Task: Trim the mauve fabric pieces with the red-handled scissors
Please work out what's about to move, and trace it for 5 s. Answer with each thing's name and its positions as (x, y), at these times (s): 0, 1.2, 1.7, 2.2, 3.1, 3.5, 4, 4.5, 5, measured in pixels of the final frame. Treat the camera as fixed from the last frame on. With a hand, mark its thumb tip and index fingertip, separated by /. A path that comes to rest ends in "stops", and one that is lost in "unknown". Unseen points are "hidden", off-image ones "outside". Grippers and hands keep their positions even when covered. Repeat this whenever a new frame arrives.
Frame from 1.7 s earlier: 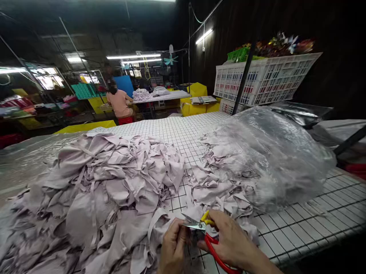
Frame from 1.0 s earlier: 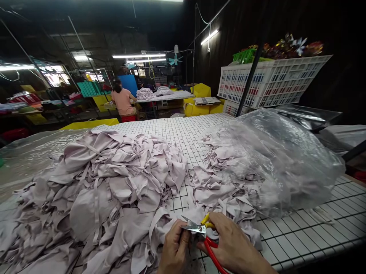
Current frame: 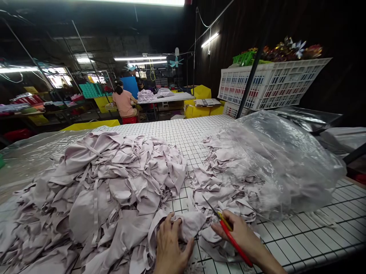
red and yellow handled scissors: (225, 228) hidden (231, 248) (230, 228) (235, 239) (240, 236) (234, 247) (232, 247) (238, 235)
mauve fabric piece: (217, 244) hidden (217, 241) (215, 236) (221, 232) (219, 225) (220, 237) (217, 231) (216, 227)

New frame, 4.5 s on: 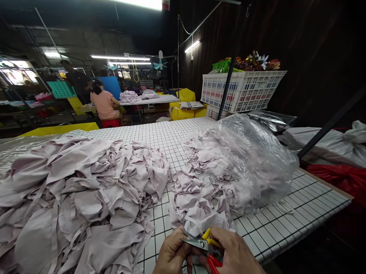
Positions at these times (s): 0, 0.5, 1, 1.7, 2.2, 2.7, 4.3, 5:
red and yellow handled scissors: (209, 250) (214, 236) (216, 201) (179, 244) (188, 197) (179, 230) (175, 233) (180, 245)
mauve fabric piece: (196, 234) (195, 231) (178, 216) (153, 232) (157, 242) (156, 253) (161, 234) (166, 232)
left hand: (191, 242)/(197, 255) (186, 237)/(191, 252) (137, 219)/(142, 225) (110, 227)/(115, 239) (112, 224)/(107, 243) (127, 218)/(127, 230) (155, 248)/(163, 252) (159, 246)/(163, 256)
right hand: (204, 256)/(215, 252) (206, 241)/(216, 238) (210, 199)/(211, 199) (184, 255)/(179, 239) (184, 203)/(188, 201) (182, 231)/(181, 227) (165, 245)/(172, 236) (179, 263)/(187, 245)

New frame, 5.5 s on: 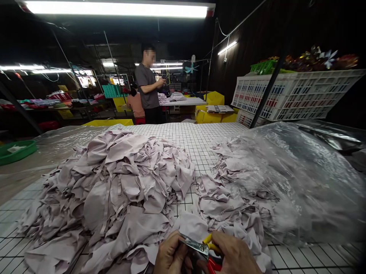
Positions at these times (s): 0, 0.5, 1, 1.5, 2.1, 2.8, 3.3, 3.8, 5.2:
red and yellow handled scissors: (209, 252) (218, 241) (238, 213) (217, 191) (231, 214) (205, 233) (192, 207) (194, 196) (205, 243)
mauve fabric piece: (191, 231) (193, 236) (146, 202) (135, 186) (135, 186) hidden hidden hidden hidden
mauve fabric piece: hidden hidden hidden (210, 209) (212, 214) (183, 246) (188, 241) (183, 229) (189, 242)
left hand: (189, 241)/(190, 255) (189, 240)/(191, 245) (146, 188)/(143, 183) (168, 179)/(167, 177) (205, 213)/(202, 222) (167, 235)/(168, 236) (169, 232)/(167, 238) (170, 223)/(169, 222) (183, 244)/(187, 252)
right hand: (206, 262)/(215, 255) (208, 253)/(220, 246) (238, 213)/(239, 212) (216, 191)/(215, 189) (229, 214)/(229, 213) (208, 234)/(208, 231) (194, 209)/(192, 205) (196, 200)/(194, 197) (192, 241)/(196, 241)

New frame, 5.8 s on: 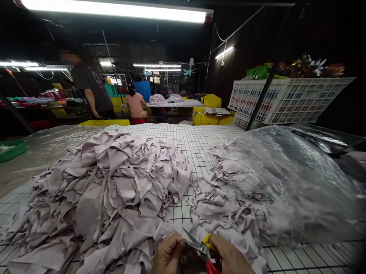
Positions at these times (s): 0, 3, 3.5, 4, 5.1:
red and yellow handled scissors: (206, 251) (191, 250) (194, 228) (202, 250) (204, 259)
mauve fabric piece: (189, 250) (167, 267) (173, 246) (176, 248) (176, 254)
right hand: (202, 271)/(212, 255) (184, 267)/(182, 255) (189, 231)/(188, 228) (192, 249)/(196, 248) outside/(211, 263)

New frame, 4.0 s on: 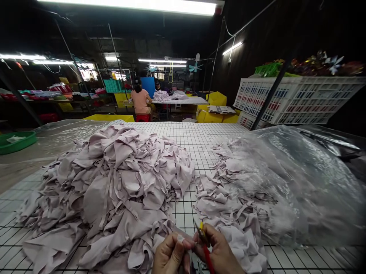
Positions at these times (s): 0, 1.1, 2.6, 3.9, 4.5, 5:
red and yellow handled scissors: (204, 244) (206, 253) (213, 241) (225, 221) (226, 228) (232, 228)
mauve fabric piece: (178, 241) (178, 246) (123, 139) (122, 141) (122, 141) hidden
mauve fabric piece: hidden hidden (227, 233) (202, 241) (202, 245) (195, 239)
left hand: (184, 239)/(190, 246) (192, 246)/(193, 263) (137, 148)/(124, 142) (172, 237)/(176, 240) (184, 245)/(186, 240) (209, 224)/(220, 232)
right hand: (194, 242)/(198, 242) (205, 266)/(213, 256) (221, 250)/(217, 244) (225, 225)/(225, 217) (233, 233)/(226, 226) (229, 227)/(230, 223)

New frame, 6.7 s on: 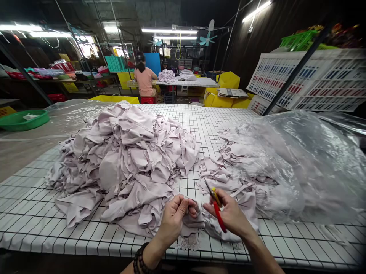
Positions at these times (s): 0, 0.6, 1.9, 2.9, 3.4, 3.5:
red and yellow handled scissors: (216, 205) (209, 218) (217, 206) (194, 199) (216, 188) (228, 191)
mauve fabric piece: (193, 218) (193, 218) (190, 215) (171, 202) (173, 193) (178, 190)
left hand: (188, 199)/(194, 205) (193, 208)/(194, 220) (177, 196)/(182, 201) (150, 177)/(150, 184) (146, 158)/(144, 165) (150, 143)/(148, 151)
right hand: (206, 209)/(210, 205) (203, 224)/(213, 217) (208, 208)/(210, 201) (189, 208)/(193, 199) (202, 187)/(207, 186) (213, 187)/(217, 186)

